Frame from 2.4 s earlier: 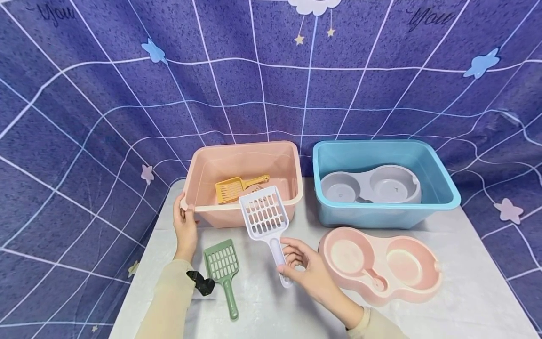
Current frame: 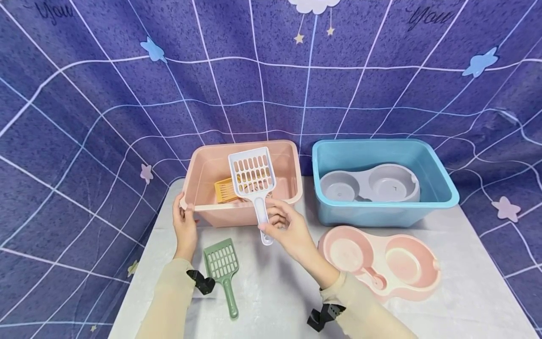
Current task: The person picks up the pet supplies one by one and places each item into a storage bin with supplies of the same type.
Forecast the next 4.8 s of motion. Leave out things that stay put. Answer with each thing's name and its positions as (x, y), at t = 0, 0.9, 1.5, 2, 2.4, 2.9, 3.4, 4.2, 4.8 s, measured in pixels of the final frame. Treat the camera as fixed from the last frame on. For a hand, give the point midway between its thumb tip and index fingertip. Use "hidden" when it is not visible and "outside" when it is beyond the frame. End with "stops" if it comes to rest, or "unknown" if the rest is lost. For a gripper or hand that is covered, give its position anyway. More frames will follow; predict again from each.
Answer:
lavender litter scoop: (257, 192) (259, 175) (268, 166) (272, 161) (270, 156) (269, 154) (270, 158) (273, 163) (269, 172)
right hand: (257, 213) (259, 195) (265, 184) (269, 177) (267, 172) (268, 170) (268, 171) (270, 173) (273, 173)

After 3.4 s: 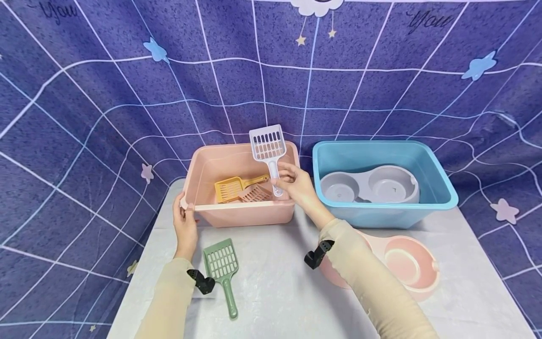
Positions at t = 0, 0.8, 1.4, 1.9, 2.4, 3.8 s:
lavender litter scoop: (271, 158) (274, 163) (269, 172) (254, 195) stops
right hand: (269, 172) (271, 174) (273, 174) (273, 173) (274, 176) (260, 207)

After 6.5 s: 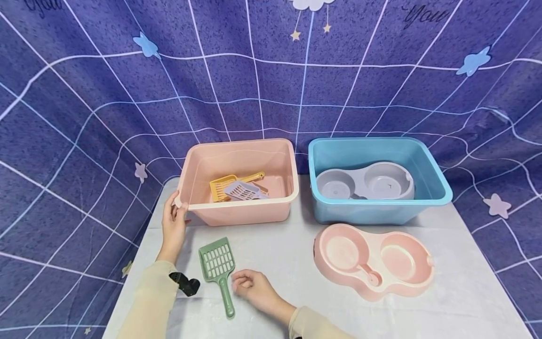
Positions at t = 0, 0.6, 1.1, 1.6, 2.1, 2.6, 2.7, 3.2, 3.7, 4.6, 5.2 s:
green litter scoop: (220, 273) (220, 273) (220, 273) (220, 273) (221, 273) (222, 272) (222, 271) (226, 268) (231, 263) (240, 256) (241, 250)
right hand: (227, 284) (224, 287) (221, 289) (218, 290) (219, 291) (221, 290) (221, 290) (226, 286) (231, 283) (240, 276) (241, 272)

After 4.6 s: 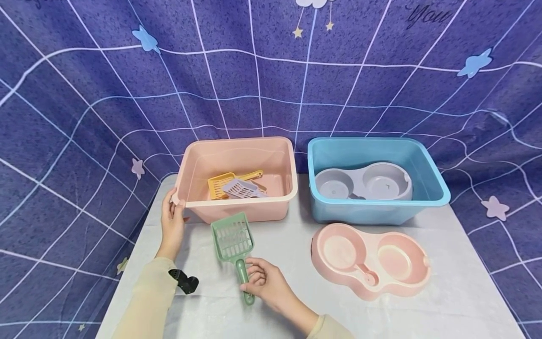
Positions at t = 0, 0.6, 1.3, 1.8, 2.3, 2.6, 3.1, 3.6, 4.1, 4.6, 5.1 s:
green litter scoop: (237, 254) (238, 248) (243, 239) (246, 231) (248, 221) (248, 216) (249, 206) (253, 197) (259, 189) (264, 181) (265, 174)
right hand: (237, 275) (238, 270) (241, 260) (244, 252) (246, 243) (246, 237) (248, 228) (251, 217) (256, 207) (260, 198) (261, 191)

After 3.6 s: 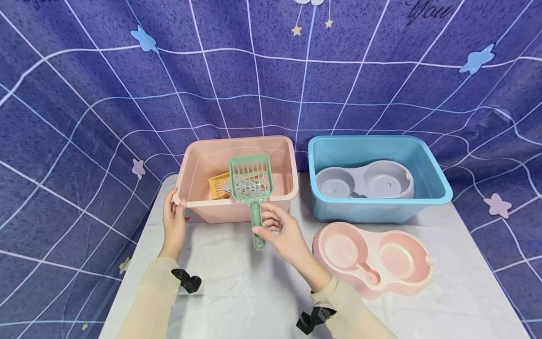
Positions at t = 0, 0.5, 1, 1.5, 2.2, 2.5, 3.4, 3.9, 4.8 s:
green litter scoop: (253, 197) (259, 188) (264, 180) (265, 173) (265, 164) (265, 160) stops
right hand: (252, 217) (256, 206) (260, 197) (262, 190) (263, 179) (264, 175) stops

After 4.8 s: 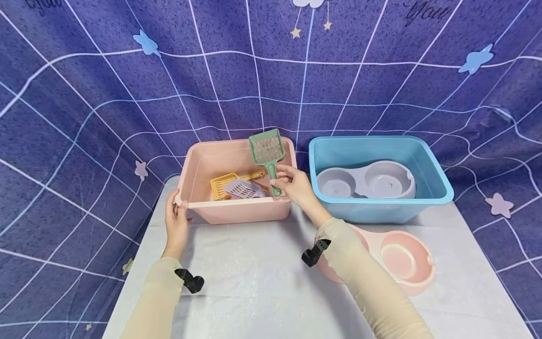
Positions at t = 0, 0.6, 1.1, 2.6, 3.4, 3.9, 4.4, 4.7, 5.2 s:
green litter scoop: (269, 161) (270, 161) (260, 188) stops
right hand: (267, 173) (267, 174) (268, 173) (272, 178) (283, 186) (297, 190) (317, 193) (330, 193) (345, 192)

